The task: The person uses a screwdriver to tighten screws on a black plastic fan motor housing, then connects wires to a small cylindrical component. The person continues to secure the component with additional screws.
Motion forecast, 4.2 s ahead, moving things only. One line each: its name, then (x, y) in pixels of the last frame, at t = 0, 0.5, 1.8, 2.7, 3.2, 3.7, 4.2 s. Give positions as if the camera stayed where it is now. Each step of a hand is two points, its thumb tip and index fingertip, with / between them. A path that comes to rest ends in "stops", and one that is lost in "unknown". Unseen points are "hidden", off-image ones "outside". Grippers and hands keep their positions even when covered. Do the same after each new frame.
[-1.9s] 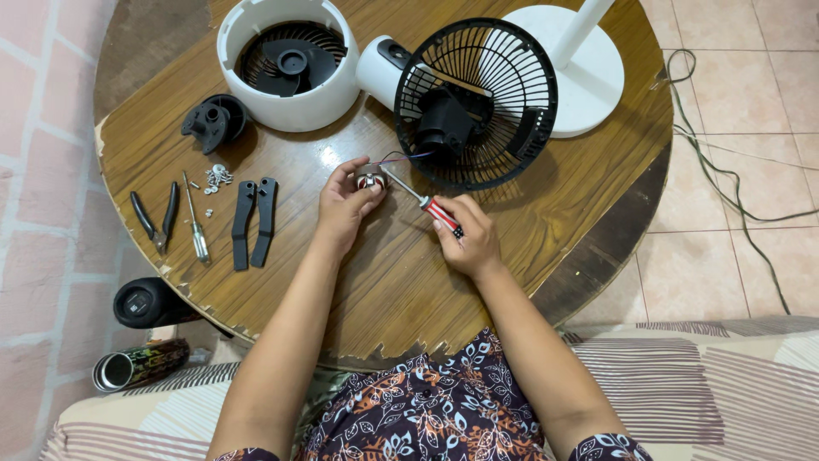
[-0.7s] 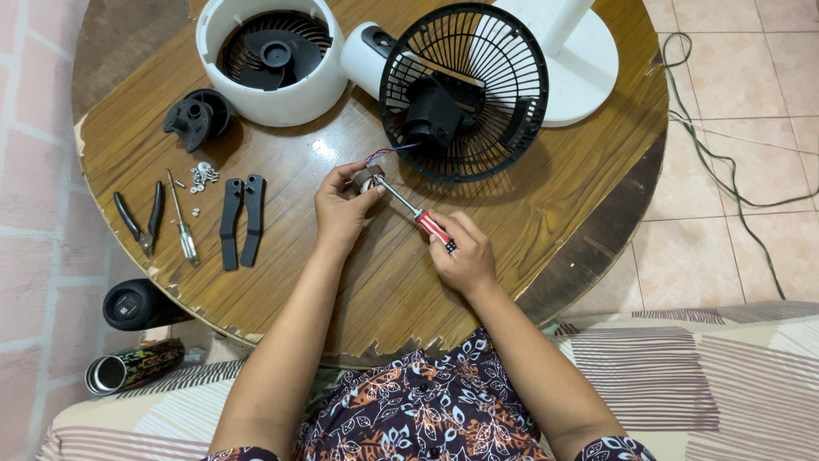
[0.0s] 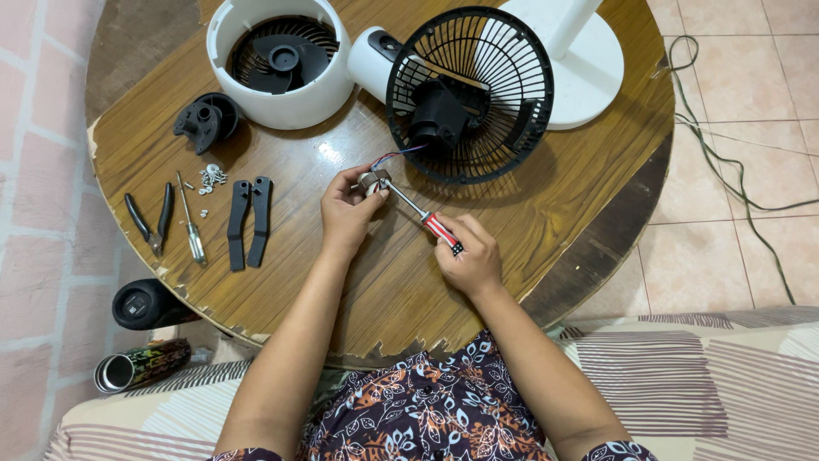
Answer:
red-handled screwdriver: (426, 218) (426, 218) (410, 221) (416, 221) (419, 224) stops
right hand: (445, 238)/(439, 215) (445, 238)/(439, 215) (411, 239)/(408, 216) (421, 245)/(427, 206) (425, 239)/(413, 215) (446, 235)/(426, 216) (424, 251)/(430, 211)

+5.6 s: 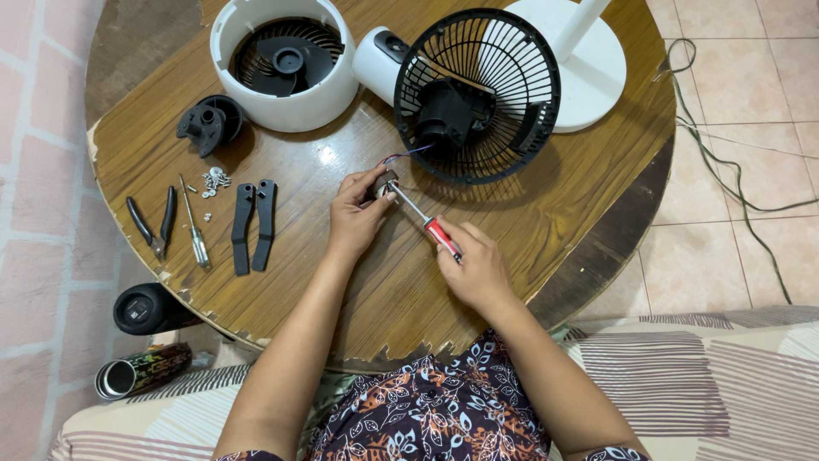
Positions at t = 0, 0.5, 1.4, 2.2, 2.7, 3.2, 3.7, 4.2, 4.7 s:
right hand: (444, 249)/(442, 221) (440, 239)/(422, 229) (437, 239)/(423, 217) (441, 237)/(429, 216) (448, 232)/(431, 224) (444, 250)/(442, 221) (441, 236)/(428, 222) (444, 233)/(429, 221) (440, 246)/(436, 220)

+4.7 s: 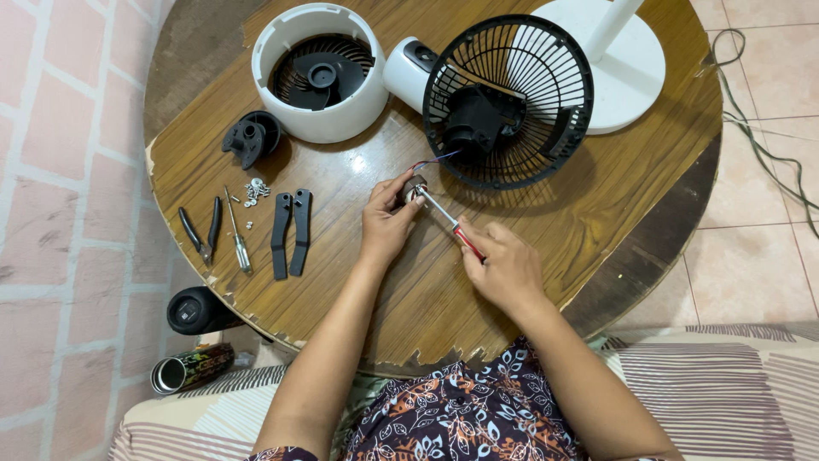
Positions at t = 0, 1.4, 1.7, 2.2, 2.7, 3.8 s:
red-handled screwdriver: (457, 228) (457, 227) (456, 232) (461, 225) (462, 229) (488, 228)
small cylindrical metal motor with wires: (415, 188) (415, 190) (416, 191) (415, 191) (416, 191) (428, 203)
left hand: (421, 201)/(413, 172) (423, 203)/(414, 174) (424, 205)/(415, 175) (422, 204)/(413, 174) (423, 204)/(415, 175) (432, 240)/(423, 194)
right hand: (469, 251)/(464, 226) (467, 250)/(459, 221) (467, 239)/(453, 235) (467, 244)/(470, 220) (468, 247)/(469, 226) (473, 232)/(490, 200)

